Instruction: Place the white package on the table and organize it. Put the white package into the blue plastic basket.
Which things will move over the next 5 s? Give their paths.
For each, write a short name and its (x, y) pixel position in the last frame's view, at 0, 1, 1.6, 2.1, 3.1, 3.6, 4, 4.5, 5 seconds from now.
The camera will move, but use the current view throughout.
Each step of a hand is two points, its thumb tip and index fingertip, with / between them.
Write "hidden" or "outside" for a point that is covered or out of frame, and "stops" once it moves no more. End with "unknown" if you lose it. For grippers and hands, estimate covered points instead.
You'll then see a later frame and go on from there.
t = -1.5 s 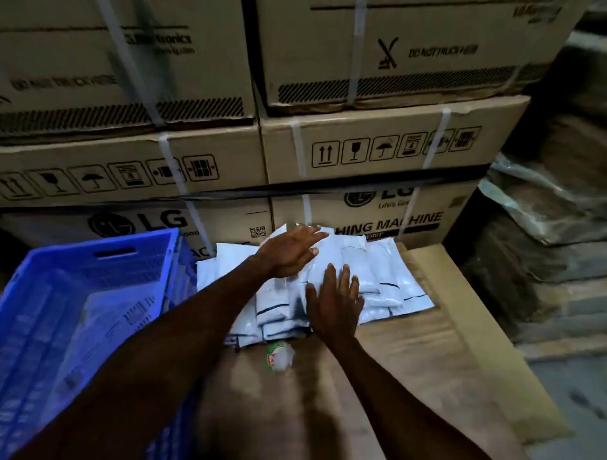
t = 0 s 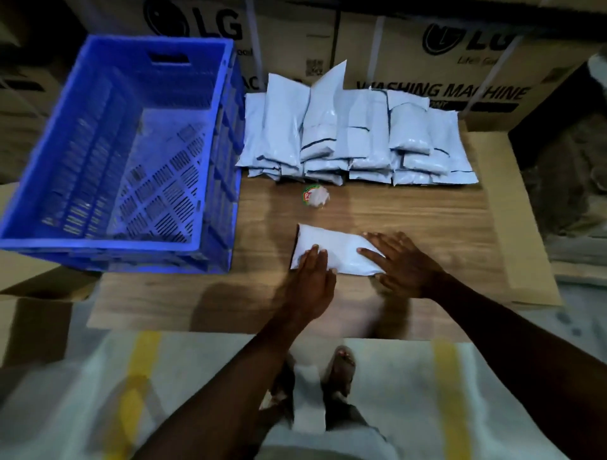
white plastic mailer package: (340, 251) (345, 249) (344, 250) (352, 252) (347, 255) (344, 254) (347, 255) (360, 238) (199, 170)
left hand: (329, 273)/(321, 259) (315, 254)/(315, 233) (315, 250)/(315, 228) (350, 247)/(350, 226) (328, 249)/(327, 230) (328, 250)/(326, 231) (334, 275)/(333, 244) (332, 252)/(340, 226) (166, 163)/(196, 135)
right hand: (378, 276)/(362, 245) (332, 255)/(334, 231) (346, 250)/(350, 224) (367, 249)/(372, 228) (345, 252)/(348, 231) (345, 253)/(347, 230) (355, 276)/(361, 241) (362, 260)/(373, 230) (209, 202)/(240, 174)

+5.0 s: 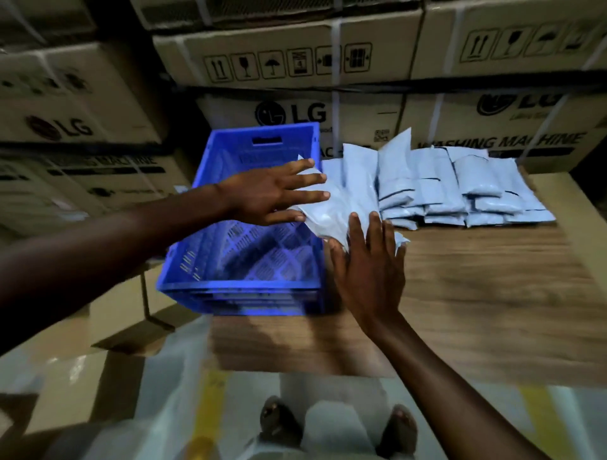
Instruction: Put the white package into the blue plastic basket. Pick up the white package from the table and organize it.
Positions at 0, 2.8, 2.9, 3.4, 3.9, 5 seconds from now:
white plastic mailer package: (340, 214) (224, 198) stops
left hand: (304, 212)/(323, 191) (233, 188)/(255, 190) (239, 184)/(258, 186) (248, 188)/(266, 174) (349, 206)/(362, 185) (372, 177)/(394, 149)
right hand: (336, 241)/(356, 219) (223, 201)/(243, 199) (227, 198)/(249, 195) (282, 208)/(309, 197) (370, 219)/(394, 201) (404, 199)/(406, 172)

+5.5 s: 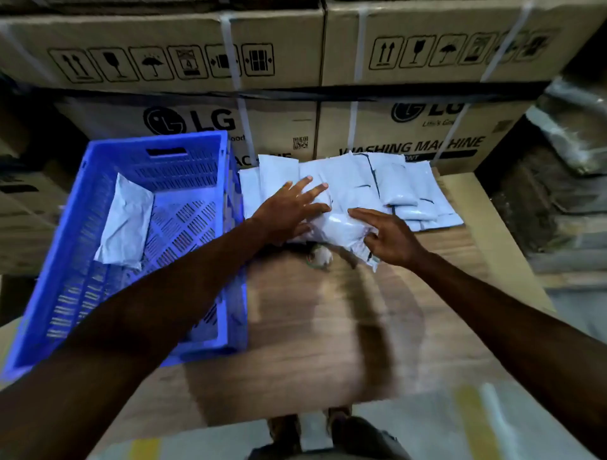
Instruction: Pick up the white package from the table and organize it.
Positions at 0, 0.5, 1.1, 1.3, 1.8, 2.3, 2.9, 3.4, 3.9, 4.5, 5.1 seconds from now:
white mailer package with black stripe: (340, 229) (354, 315) (356, 315) (356, 316) (353, 316) (353, 315) (350, 316) (351, 315) (357, 316) (358, 315) (352, 317)
left hand: (308, 225)/(322, 207) (338, 329)/(336, 304) (340, 316)/(336, 294) (339, 316)/(334, 293) (338, 316)/(333, 294) (339, 317)/(333, 296) (326, 319)/(321, 298) (327, 319)/(322, 298) (358, 314)/(352, 293) (358, 311)/(352, 290) (332, 317)/(327, 297)
right hand: (370, 234)/(353, 213) (383, 318)/(364, 302) (359, 319)/(355, 294) (358, 320)/(355, 294) (356, 320)/(354, 293) (356, 319)/(352, 294) (345, 319)/(343, 294) (346, 317)/(345, 292) (376, 311)/(377, 287) (376, 310)/(376, 286) (352, 317)/(351, 294)

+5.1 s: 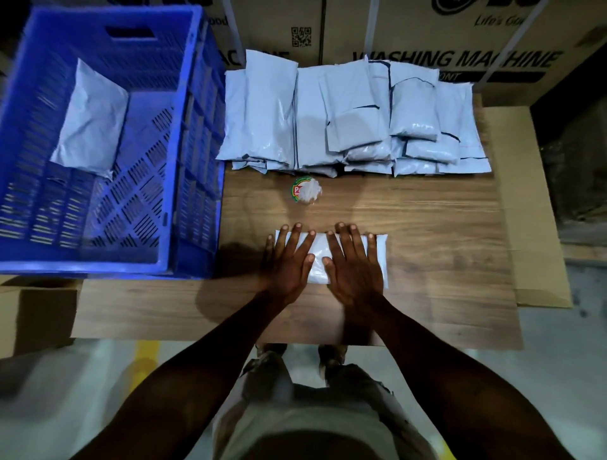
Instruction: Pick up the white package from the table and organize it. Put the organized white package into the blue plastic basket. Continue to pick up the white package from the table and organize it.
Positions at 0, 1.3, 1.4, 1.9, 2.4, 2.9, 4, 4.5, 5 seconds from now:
white mailer package with black stripe: (329, 258) (246, 259) (205, 242) (36, 119) (95, 115) (111, 129) (96, 127) (105, 121) (105, 121)
left hand: (307, 254)/(308, 233) (191, 266)/(222, 216) (141, 251)/(175, 199) outside/(18, 73) (64, 89)/(103, 85) (107, 100)/(138, 109) (95, 111)/(137, 119) (85, 88)/(126, 88) (67, 151)/(107, 128)
right hand: (329, 258)/(335, 233) (253, 305)/(294, 254) (212, 291)/(253, 242) (33, 167)/(92, 145) (77, 143)/(125, 142) (93, 143)/(128, 144) (88, 143)/(119, 133) (74, 129)/(118, 116) (128, 189)/(167, 164)

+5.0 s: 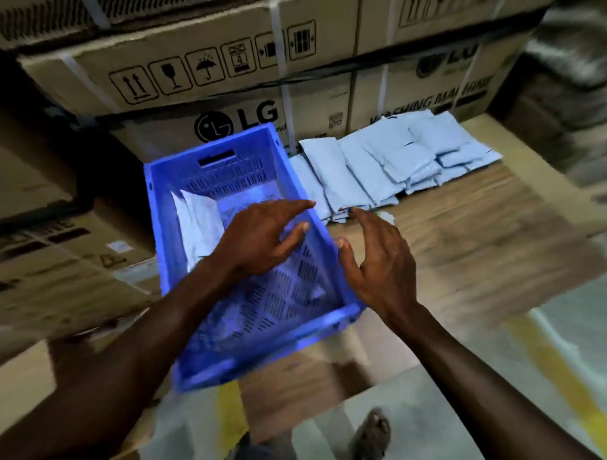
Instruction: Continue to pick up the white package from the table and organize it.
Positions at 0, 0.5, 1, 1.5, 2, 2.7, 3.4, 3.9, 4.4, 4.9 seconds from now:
small flat white mailer package: (396, 152) (396, 152) (396, 152) (407, 140) (433, 220) (434, 264) (428, 270) (432, 267) (434, 266) (431, 272)
left hand: (305, 223)/(312, 202) (388, 192)/(386, 174) (378, 150)/(377, 135) (402, 147)/(394, 134) (432, 231)/(418, 214) (425, 268)/(409, 252) (420, 273)/(407, 255) (443, 265)/(430, 248) (441, 265)/(426, 248) (417, 275)/(402, 259)
right hand: (345, 238)/(357, 212) (415, 194)/(428, 170) (391, 167)/(399, 142) (420, 164)/(417, 144) (459, 236)/(443, 212) (447, 266)/(430, 247) (436, 276)/(423, 254) (453, 263)/(445, 241) (456, 262)/(444, 241) (429, 274)/(419, 252)

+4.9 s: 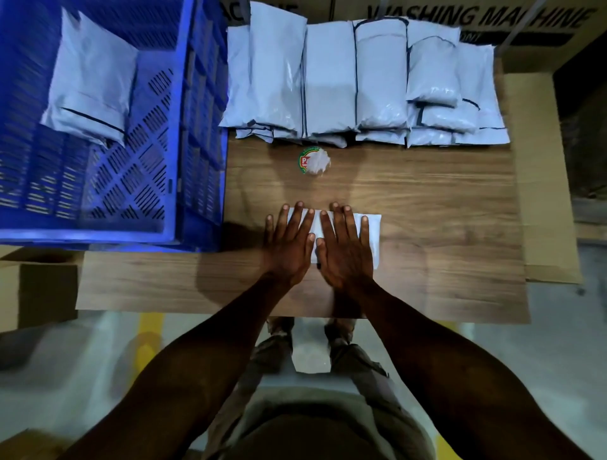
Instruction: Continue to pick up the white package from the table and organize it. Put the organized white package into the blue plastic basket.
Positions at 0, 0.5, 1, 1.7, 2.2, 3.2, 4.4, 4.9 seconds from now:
small flat white mailer package: (329, 239) (332, 236) (331, 237) (327, 227) (217, 134) (58, 34) (105, 90) (111, 95)
left hand: (308, 235)/(307, 212) (329, 234)/(330, 209) (329, 249)/(324, 218) (327, 249)/(326, 218) (207, 174)/(207, 124) (15, 38)/(50, 16) (99, 71)/(132, 81) (114, 80)/(142, 90)
right hand: (322, 240)/(328, 212) (349, 238)/(357, 211) (343, 252)/(355, 217) (347, 250)/(361, 214) (242, 183)/(254, 125) (40, 72)/(93, 58) (85, 88)/(125, 95) (90, 100)/(119, 95)

